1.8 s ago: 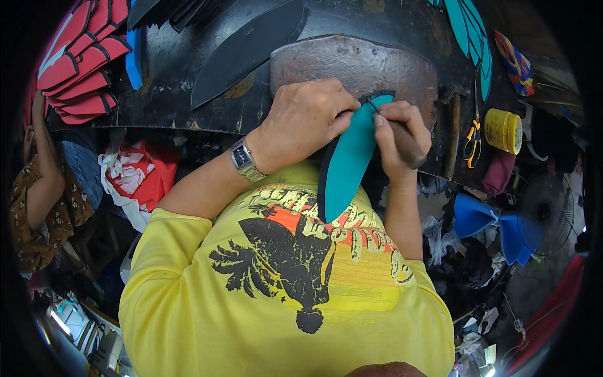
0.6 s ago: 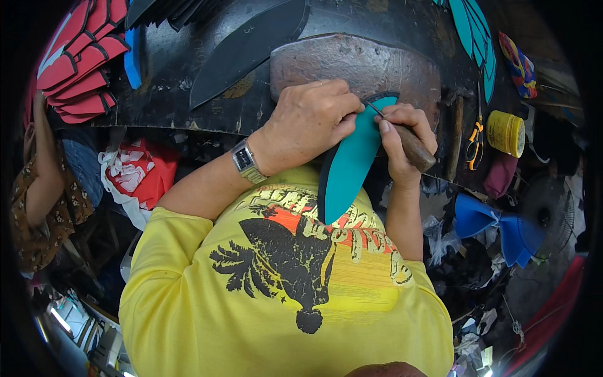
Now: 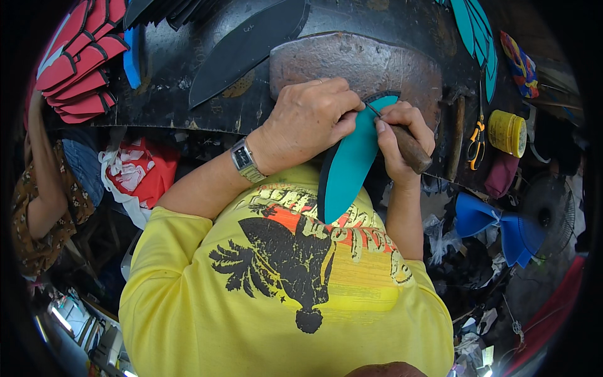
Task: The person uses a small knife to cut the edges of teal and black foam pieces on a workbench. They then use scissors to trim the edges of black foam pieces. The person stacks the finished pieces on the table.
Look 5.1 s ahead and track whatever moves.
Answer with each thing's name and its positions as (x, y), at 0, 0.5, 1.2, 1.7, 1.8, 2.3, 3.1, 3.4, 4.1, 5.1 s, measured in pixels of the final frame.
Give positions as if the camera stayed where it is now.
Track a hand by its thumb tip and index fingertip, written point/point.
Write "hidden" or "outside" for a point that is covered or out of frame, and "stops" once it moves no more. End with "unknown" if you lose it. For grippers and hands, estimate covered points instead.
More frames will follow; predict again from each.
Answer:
teal and black leaf-shaped foam piece: (351, 160) (351, 160) (351, 159) (352, 159) (352, 159) (352, 159) (351, 159) (351, 159) (359, 155) (366, 132)
wooden-handled awl-like knife: (407, 145) (406, 146) (412, 142) (416, 140) (417, 141) (412, 142) (412, 140) (413, 139) (436, 133) (464, 166)
wooden-handled hammer: (458, 129) (458, 129) (458, 129) (458, 129) (458, 129) (458, 129) (458, 129) (458, 129) (458, 129) (459, 94)
left hand: (352, 116)/(358, 106) (351, 120)/(350, 109) (351, 114)/(350, 106) (351, 121)/(354, 110) (352, 121)/(355, 110) (352, 121)/(355, 110) (351, 125)/(355, 114) (353, 125)/(349, 115) (361, 170)/(375, 155) (363, 167)/(373, 137)

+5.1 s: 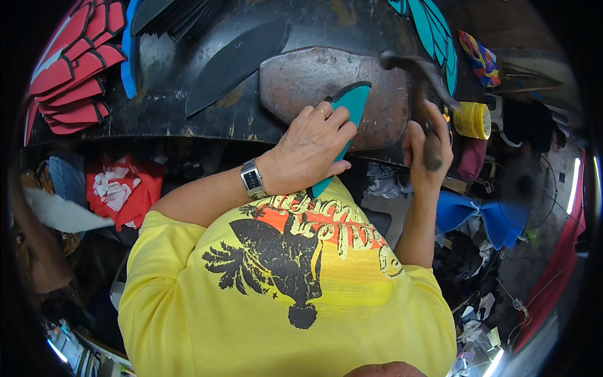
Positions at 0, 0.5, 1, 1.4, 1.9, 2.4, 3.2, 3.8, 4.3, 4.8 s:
teal and black leaf-shaped foam piece: (341, 132) (343, 123) (323, 93) (322, 92) (321, 92) (322, 91) (322, 91) (323, 90) (322, 87) (305, 90)
wooden-handled awl-like knife: (432, 151) (391, 158) (455, 174) (426, 174) (394, 157) (428, 118) (414, 155) (426, 137) (380, 104) (393, 97)
wooden-handled hammer: (420, 90) (370, 115) (465, 115) (425, 106) (373, 113) (412, 73) (393, 107) (429, 109) (427, 120) (427, 120)
left hand: (342, 165)/(348, 135) (336, 173)/(349, 137) (301, 88)/(332, 74) (312, 96)/(315, 79) (312, 96)/(317, 79) (313, 94)/(317, 78) (314, 96)/(318, 79) (315, 92)/(317, 75) (316, 93)/(319, 76) (291, 72)/(302, 65)
right hand: (403, 125)/(415, 108) (375, 143)/(386, 120) (433, 141)/(456, 118) (391, 138)/(410, 110) (371, 143)/(380, 112) (406, 103)/(420, 74) (388, 136)/(401, 107) (418, 123)/(431, 114) (368, 87)/(382, 69) (375, 81)/(384, 67)

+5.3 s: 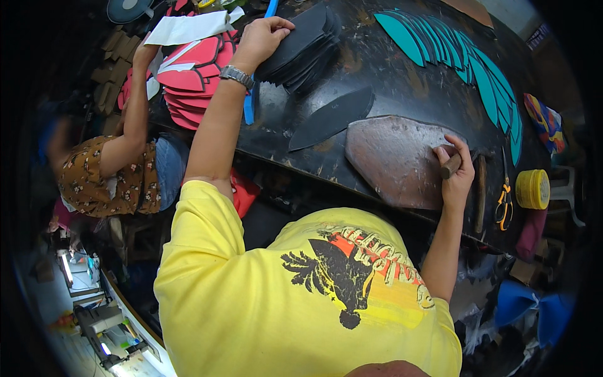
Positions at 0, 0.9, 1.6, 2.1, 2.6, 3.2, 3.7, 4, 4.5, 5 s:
teal and black leaf-shaped foam piece: (297, 40) (293, 58) stops
teal and black leaf-shaped foam piece: (332, 119) (348, 102) (428, 208) (396, 216) (394, 221) stops
wooden-handled awl-like knife: (451, 165) (475, 171) (469, 197) (462, 206) (462, 198) (461, 203) (463, 203) (474, 202) (472, 202) (463, 206)
left hand: (288, 31)/(290, 24) (334, 106)/(346, 90) (423, 175)/(427, 161) (419, 171)/(425, 164) (417, 175)/(427, 171) (416, 177)/(427, 172) (418, 175)/(427, 169) (419, 182)/(433, 176) (416, 195)/(434, 189) (414, 184)/(422, 179)
right hand: (437, 150)/(445, 136) (464, 150)/(457, 142) (441, 179)/(453, 181) (441, 183)/(444, 183) (444, 180)/(448, 180) (442, 185)/(447, 186) (446, 185)/(450, 186) (462, 182)/(466, 180) (459, 182)/(463, 180) (443, 188)/(449, 188)

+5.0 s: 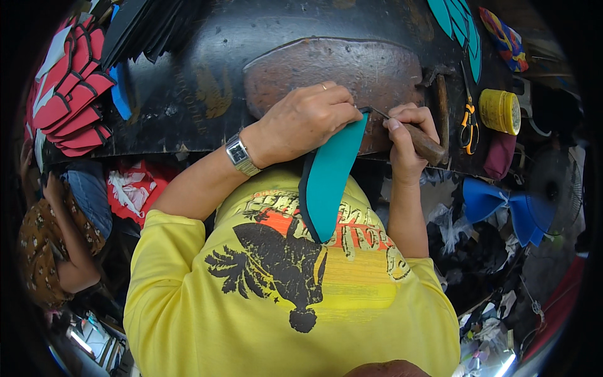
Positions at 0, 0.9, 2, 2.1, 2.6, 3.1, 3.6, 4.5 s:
wooden-handled awl-like knife: (419, 141) (396, 151) (402, 142) (396, 149) (390, 151) (392, 150) (387, 155) (393, 152)
left hand: (347, 122)/(357, 115) (342, 123)/(356, 110) (337, 123)/(347, 111) (337, 123)/(347, 110) (335, 123)/(344, 111) (332, 126)/(341, 115) stops
right hand: (389, 121)/(397, 121) (370, 125)/(378, 126) (371, 123)/(377, 124) (367, 124)/(373, 125) (360, 128)/(369, 129) stops

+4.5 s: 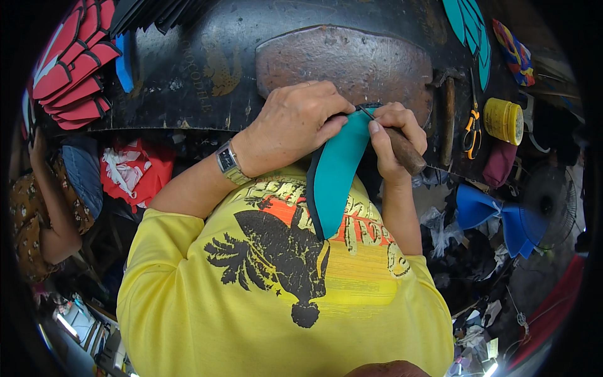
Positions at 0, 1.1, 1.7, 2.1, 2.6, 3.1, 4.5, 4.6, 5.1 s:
left hand: (340, 120)/(348, 108) (344, 113)/(349, 104) stops
right hand: (370, 124)/(378, 123) (375, 114)/(383, 117) (373, 114)/(382, 114) (372, 114)/(381, 115) stops

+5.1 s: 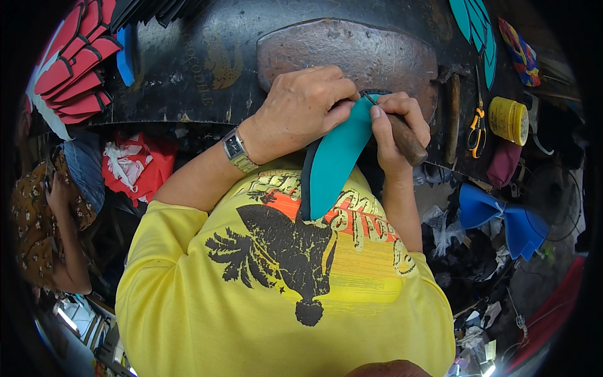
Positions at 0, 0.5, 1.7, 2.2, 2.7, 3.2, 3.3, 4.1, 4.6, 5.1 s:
wooden-handled awl-like knife: (403, 137) (402, 138) (401, 136) (401, 138) (402, 138) (401, 137) (399, 137) (404, 143) (398, 142) (387, 145)
right hand: (372, 108)/(380, 108) (370, 109)/(380, 110) (370, 106)/(379, 108) (369, 107)/(379, 109) (369, 107)/(379, 108) (370, 107)/(379, 108) (370, 107)/(379, 109) (371, 113)/(379, 115) (365, 112)/(375, 112) (360, 112)/(369, 113)

